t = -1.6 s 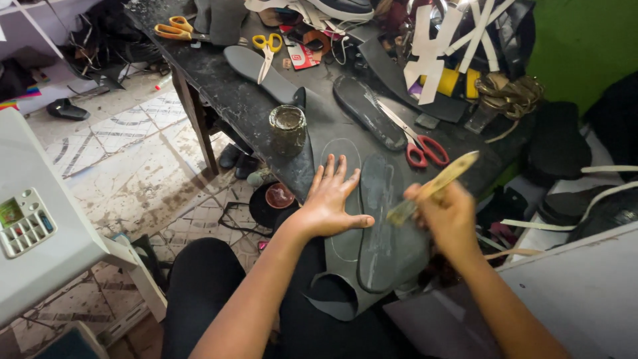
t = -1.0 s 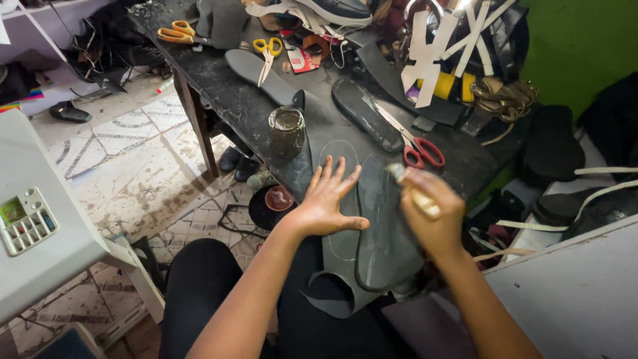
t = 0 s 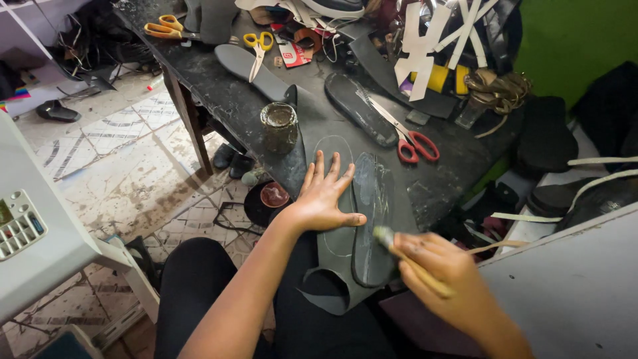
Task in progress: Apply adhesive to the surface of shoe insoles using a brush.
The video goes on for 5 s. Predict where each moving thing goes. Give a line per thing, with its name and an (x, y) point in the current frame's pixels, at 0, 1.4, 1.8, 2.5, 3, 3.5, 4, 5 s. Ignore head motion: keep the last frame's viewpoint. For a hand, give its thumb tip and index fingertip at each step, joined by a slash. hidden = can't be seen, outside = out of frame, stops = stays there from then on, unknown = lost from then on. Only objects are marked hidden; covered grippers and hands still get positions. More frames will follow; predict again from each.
wooden-handled glue brush: (412, 262) (408, 194) (396, 218) (391, 274) (421, 268) (391, 220) (392, 248) (398, 294)
right hand: (407, 263)/(398, 244) (409, 209)/(416, 187) (397, 241)/(398, 213) (414, 317)/(392, 270) (446, 278)/(415, 272) (398, 246)/(399, 216) (405, 292)/(393, 234) (423, 343)/(394, 282)

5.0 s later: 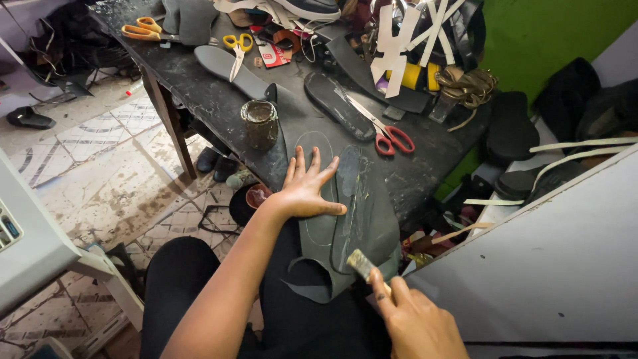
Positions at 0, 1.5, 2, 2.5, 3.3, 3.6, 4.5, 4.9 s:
wooden-handled glue brush: (377, 279) (360, 271) (389, 239) (354, 194) (373, 246) (369, 256) (382, 273) (378, 286)
left hand: (344, 215)/(336, 159) (344, 215)/(337, 158) (343, 214)/(336, 158) (343, 215)/(335, 159) (344, 214)/(337, 159) (343, 214)/(337, 159) (333, 188)/(331, 168) (356, 256)/(362, 239)
right hand: (402, 323)/(374, 268) (375, 320)/(360, 267) (409, 250)/(395, 232) (367, 213)/(356, 189) (376, 245)/(389, 265) (376, 269)/(391, 272) (402, 279)/(364, 269) (394, 286)/(355, 289)

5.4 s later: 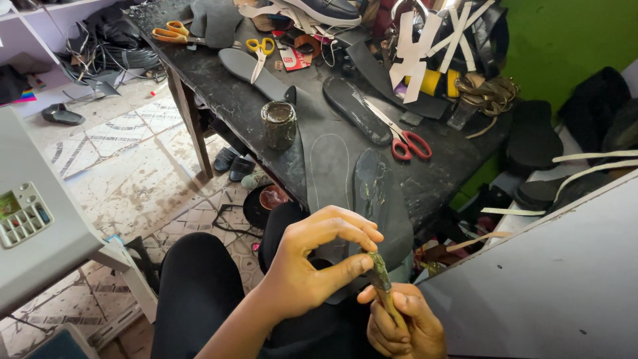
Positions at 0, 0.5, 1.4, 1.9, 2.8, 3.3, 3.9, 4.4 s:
wooden-handled glue brush: (388, 295) (378, 292) (367, 294) (371, 303) (375, 304) (365, 320) (375, 313) (379, 306)
left hand: (368, 264)/(369, 248) (357, 249)/(357, 239) (353, 245)/(348, 239) (357, 270)/(358, 251) (357, 266)/(353, 252) (332, 244)/(331, 254) (332, 255)/(332, 255) (336, 260)/(335, 253)
right hand: (402, 293)/(366, 297) (393, 293)/(360, 301) (384, 295)/(353, 310) (387, 302)/(355, 317) (393, 307)/(363, 324) (384, 320)/(357, 343) (392, 316)/(368, 335) (393, 309)/(373, 327)

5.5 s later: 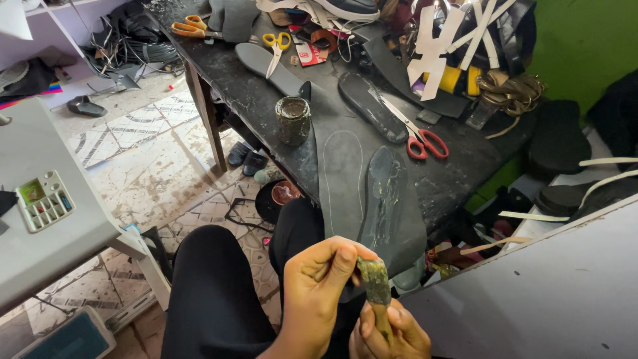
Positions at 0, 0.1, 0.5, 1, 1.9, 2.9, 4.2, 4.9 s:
wooden-handled glue brush: (380, 304) (381, 302) (372, 306) (374, 310) (370, 301) (373, 290) (372, 289) (401, 267)
left hand: (352, 247)/(372, 262) (352, 250)/(375, 259) (355, 255)/(351, 257) (330, 250)/(350, 257) (368, 280)/(354, 249) (358, 253)/(352, 245) (357, 250)/(347, 251) (318, 228)/(327, 231)
right hand: (396, 310)/(372, 324) (397, 309)/(372, 323) (387, 313)/(368, 332) (386, 316)/(369, 341) (389, 306)/(356, 319) (373, 306)/(377, 285) (369, 299)/(378, 278) (399, 284)/(393, 269)

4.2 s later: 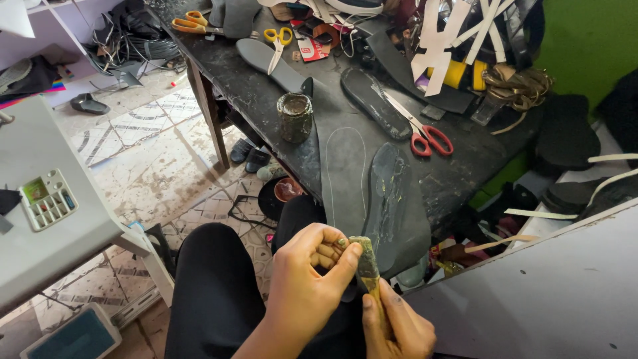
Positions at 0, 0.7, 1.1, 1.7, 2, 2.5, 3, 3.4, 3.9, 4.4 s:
wooden-handled glue brush: (373, 285) (402, 263) (450, 250) (456, 244) (458, 238) (458, 239) (460, 240) (460, 241) (455, 243) (448, 243)
left hand: (357, 247)/(347, 248) (318, 224)/(326, 227) (326, 223)/(330, 241) (387, 201)/(398, 184) (398, 193)/(416, 174) (405, 199)/(418, 176) (398, 177)/(407, 162) (401, 195)/(399, 192) (402, 152)/(401, 152) (388, 189)/(384, 176)
right hand: (370, 295)/(379, 274) (401, 280)/(394, 265) (446, 265)/(438, 250) (453, 256)/(444, 243) (456, 250)/(446, 238) (453, 250)/(445, 239) (457, 250)/(448, 240) (458, 251)/(448, 241) (453, 253)/(444, 242) (447, 253)/(439, 241)

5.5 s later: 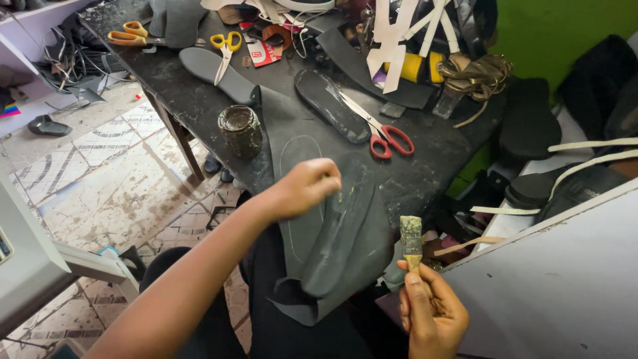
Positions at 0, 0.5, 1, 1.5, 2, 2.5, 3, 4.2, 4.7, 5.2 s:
wooden-handled glue brush: (413, 261) (412, 259) (422, 265) (453, 291) (429, 269) (393, 209) (294, 107) (247, 134) (244, 144) (241, 144)
left hand: (338, 185)/(334, 185) (331, 189)/(331, 187) (376, 166)/(356, 173) (409, 170)/(413, 160) (366, 143)/(342, 148) (251, 128)/(226, 96) (232, 107)/(243, 110) (208, 112)/(245, 126) (220, 114)/(251, 132) (227, 110)/(250, 130)
right hand: (411, 275)/(402, 262) (411, 272)/(401, 258) (421, 279)/(411, 267) (448, 308)/(440, 295) (433, 294)/(434, 273) (416, 234)/(411, 214) (311, 93)/(315, 95) (246, 132)/(250, 129) (248, 157)/(246, 145) (247, 154)/(248, 147)

